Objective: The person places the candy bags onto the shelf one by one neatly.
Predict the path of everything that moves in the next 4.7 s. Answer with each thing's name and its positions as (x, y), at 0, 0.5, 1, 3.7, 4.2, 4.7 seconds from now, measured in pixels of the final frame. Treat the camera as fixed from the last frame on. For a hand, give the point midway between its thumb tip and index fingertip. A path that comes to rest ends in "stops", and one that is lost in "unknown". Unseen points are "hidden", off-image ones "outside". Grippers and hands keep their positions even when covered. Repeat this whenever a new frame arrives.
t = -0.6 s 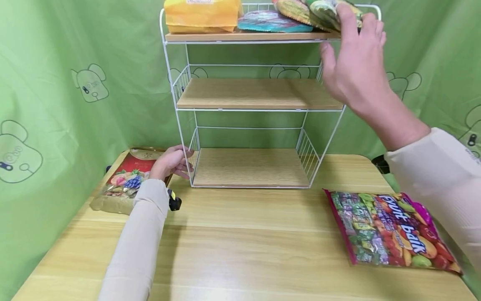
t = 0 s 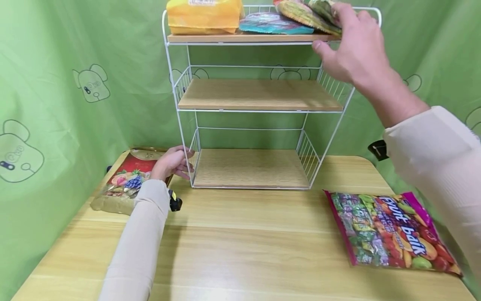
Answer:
green candy bag: (325, 10) (325, 10) (346, 17) stops
pink-edged fruit candy bag: (389, 232) (389, 232) (389, 232) hidden hidden (287, 225)
right hand: (336, 25) (330, 29) (351, 13) unknown

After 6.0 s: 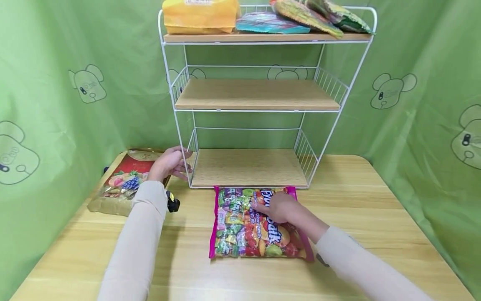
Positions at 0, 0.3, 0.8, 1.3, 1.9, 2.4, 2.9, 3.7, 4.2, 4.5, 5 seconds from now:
right hand: (278, 210) (286, 203) (295, 205) (288, 206) (279, 188) (261, 184) (258, 181) (284, 183) (283, 205) (287, 200) (282, 195)

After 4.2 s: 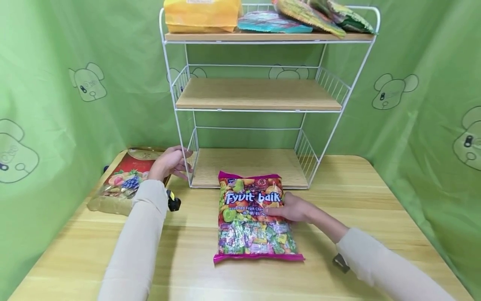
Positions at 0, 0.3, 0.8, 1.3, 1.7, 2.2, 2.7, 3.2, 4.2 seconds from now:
pink-edged fruit candy bag: (255, 217) (256, 218) (255, 217) (254, 217) (254, 218) (255, 220) (254, 219) (253, 215) (261, 195)
right hand: (284, 205) (287, 201) (282, 196) (283, 197) (277, 207) (276, 206) (274, 205) (271, 194) (277, 168)

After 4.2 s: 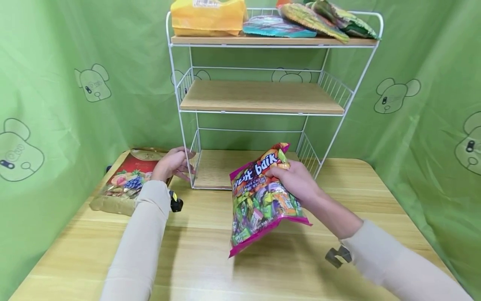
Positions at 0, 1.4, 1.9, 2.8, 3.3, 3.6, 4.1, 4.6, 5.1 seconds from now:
pink-edged fruit candy bag: (263, 196) (276, 110) (276, 103) (275, 95) stops
right hand: (279, 170) (318, 76) unknown

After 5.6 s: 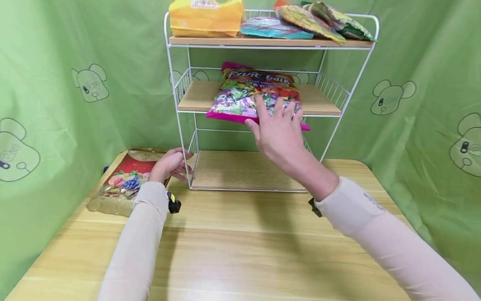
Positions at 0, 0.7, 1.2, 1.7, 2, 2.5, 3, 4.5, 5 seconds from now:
pink-edged fruit candy bag: (256, 94) (227, 94) (224, 91) stops
right hand: (263, 106) (236, 105) (231, 100) (229, 98) (230, 99) (232, 99) (252, 86) (339, 145) (324, 156)

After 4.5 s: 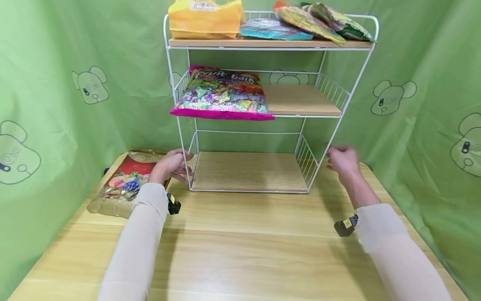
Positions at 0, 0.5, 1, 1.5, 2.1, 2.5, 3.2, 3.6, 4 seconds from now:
red and gold candy bag: (128, 182) (128, 182) (128, 182) (128, 182) (128, 182) (131, 182) (140, 184) stops
left hand: (206, 157) (205, 157) (205, 157) (205, 157) (203, 155) (183, 157) (157, 162) (161, 172) (164, 173)
right hand: (339, 146) (325, 157) (321, 160) stops

